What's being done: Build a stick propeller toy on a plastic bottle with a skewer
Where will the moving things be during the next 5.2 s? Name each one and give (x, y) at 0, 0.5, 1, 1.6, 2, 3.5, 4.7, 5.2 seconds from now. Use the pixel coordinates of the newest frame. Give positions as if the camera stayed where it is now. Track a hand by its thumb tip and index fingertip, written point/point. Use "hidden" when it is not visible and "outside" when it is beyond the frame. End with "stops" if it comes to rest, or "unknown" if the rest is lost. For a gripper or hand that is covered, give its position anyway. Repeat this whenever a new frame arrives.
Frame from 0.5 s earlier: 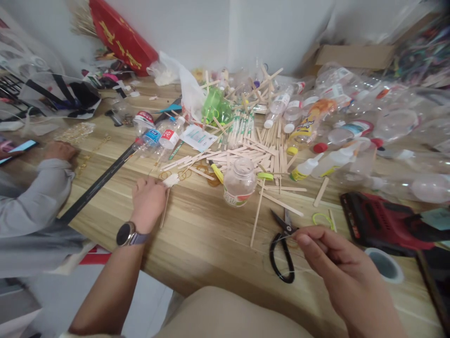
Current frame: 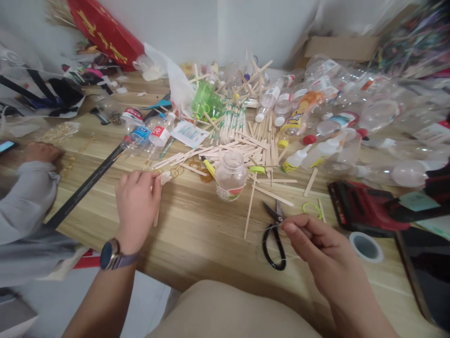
clear plastic bottle with grape label: (231, 176) (231, 176) (231, 176) (231, 176) (240, 206) (242, 231) (242, 233) (229, 228)
thin translucent string: (271, 234) (274, 237) (284, 241) (289, 235) (325, 236) (283, 228) (275, 240) (276, 241)
left hand: (161, 180)/(161, 181) (259, 240)/(259, 248) (251, 241)/(252, 251) (242, 203)/(209, 164) (249, 198)/(243, 187) (249, 212)/(254, 216) (246, 213)/(254, 217) (209, 202)/(247, 205)
right hand: (284, 222)/(281, 234) (288, 224)/(284, 235) (308, 219)/(303, 230) (303, 216)/(294, 224) (342, 210)/(333, 221) (303, 214)/(302, 227) (293, 225)/(302, 223) (275, 225)/(282, 226)

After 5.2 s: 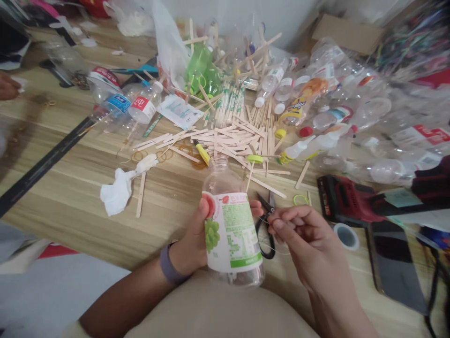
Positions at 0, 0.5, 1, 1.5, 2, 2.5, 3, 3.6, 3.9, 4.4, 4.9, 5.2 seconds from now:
clear plastic bottle with grape label: (231, 225) (237, 228) (240, 224) (240, 226) stops
thin translucent string: (274, 235) (276, 237) (268, 232) (265, 224) (263, 222) (262, 222) (261, 222) (260, 221) (259, 221) (258, 221) (258, 219) (256, 226)
left hand: (207, 194)/(247, 198) (222, 200)/(248, 203) (243, 212)/(237, 198) (249, 216)/(238, 199) (251, 217)/(239, 199) (252, 218)/(239, 200) stops
right hand: (274, 219)/(281, 220) (271, 213)/(268, 214) (269, 220)/(262, 218) (266, 219)/(261, 221) (264, 218)/(259, 221) (263, 219)/(259, 222) (260, 219)/(257, 223) (263, 221)/(259, 224) (261, 222)/(260, 228) (262, 222)/(260, 224) (262, 222)/(257, 213) (260, 224)/(264, 222)

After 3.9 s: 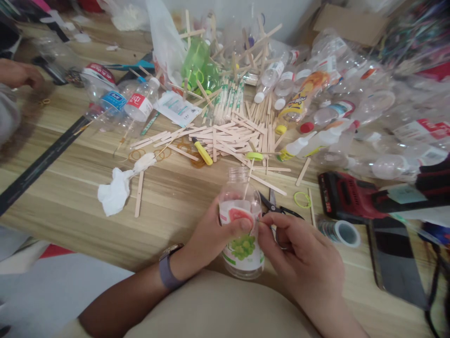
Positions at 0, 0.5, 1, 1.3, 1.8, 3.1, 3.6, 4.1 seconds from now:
clear plastic bottle with grape label: (242, 227) (242, 227) (242, 228) (242, 228) (242, 228) (234, 220) (234, 224) (233, 224)
left hand: (254, 218)/(239, 198) (254, 221)/(239, 199) (252, 219)/(239, 199) (254, 219)/(239, 200) (253, 220)/(239, 200) (240, 202)/(233, 184) (246, 208)/(238, 198) (241, 210)/(236, 193)
right hand: (262, 221)/(261, 227) (263, 221)/(261, 223) (263, 222)/(258, 212) (261, 224)/(264, 221) (262, 226)/(256, 223) (242, 281)/(259, 201) (244, 279)/(246, 209) (233, 267)/(249, 212)

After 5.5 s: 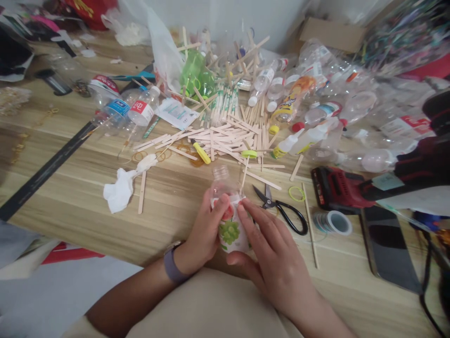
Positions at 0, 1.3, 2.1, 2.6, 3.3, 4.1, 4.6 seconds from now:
left hand: (228, 192)/(228, 193) (231, 196)/(230, 189) (228, 194)/(228, 189) (232, 199)/(229, 189) (229, 196)/(227, 189) (232, 199)/(230, 189) (232, 201)/(230, 189)
right hand: (226, 256)/(233, 211) (237, 245)/(242, 204) (235, 250)/(246, 203) (234, 246)/(240, 204) (240, 253)/(253, 209) (238, 251)/(254, 203) (240, 250)/(242, 210)

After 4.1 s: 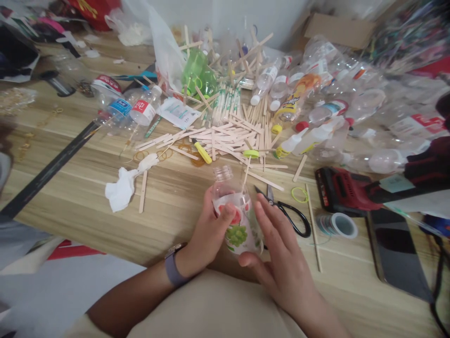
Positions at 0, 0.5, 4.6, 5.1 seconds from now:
clear plastic bottle with grape label: (236, 215) (235, 215) (249, 275) (251, 272)
thin translucent string: hidden hidden (290, 254) (289, 227)
left hand: (232, 200)/(230, 189) (231, 202)/(230, 189) (284, 260)/(267, 253) (281, 258)/(267, 248)
right hand: (238, 252)/(255, 204) (239, 252)/(242, 211) (288, 269)/(287, 268) (285, 221)/(285, 251)

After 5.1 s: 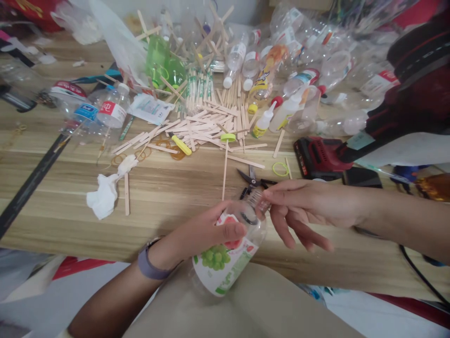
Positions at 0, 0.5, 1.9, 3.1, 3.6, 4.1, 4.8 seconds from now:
clear plastic bottle with grape label: (229, 246) (229, 251) (196, 160) (195, 151) (195, 151) (193, 143) (193, 142)
thin translucent string: (262, 199) (267, 201) (243, 120) (229, 175) (224, 177) (216, 178) (224, 180)
left hand: (253, 227)/(249, 223) (254, 231)/(248, 225) (212, 173)/(189, 139) (229, 187)/(219, 218) (208, 171)/(167, 140) (182, 158)/(175, 126) (198, 189)/(217, 186)
right hand: (258, 194)/(261, 222) (264, 201)/(272, 218) (278, 63)/(276, 119) (247, 182)/(249, 205) (238, 183)/(237, 197) (229, 194)/(233, 211) (256, 155)/(247, 177)

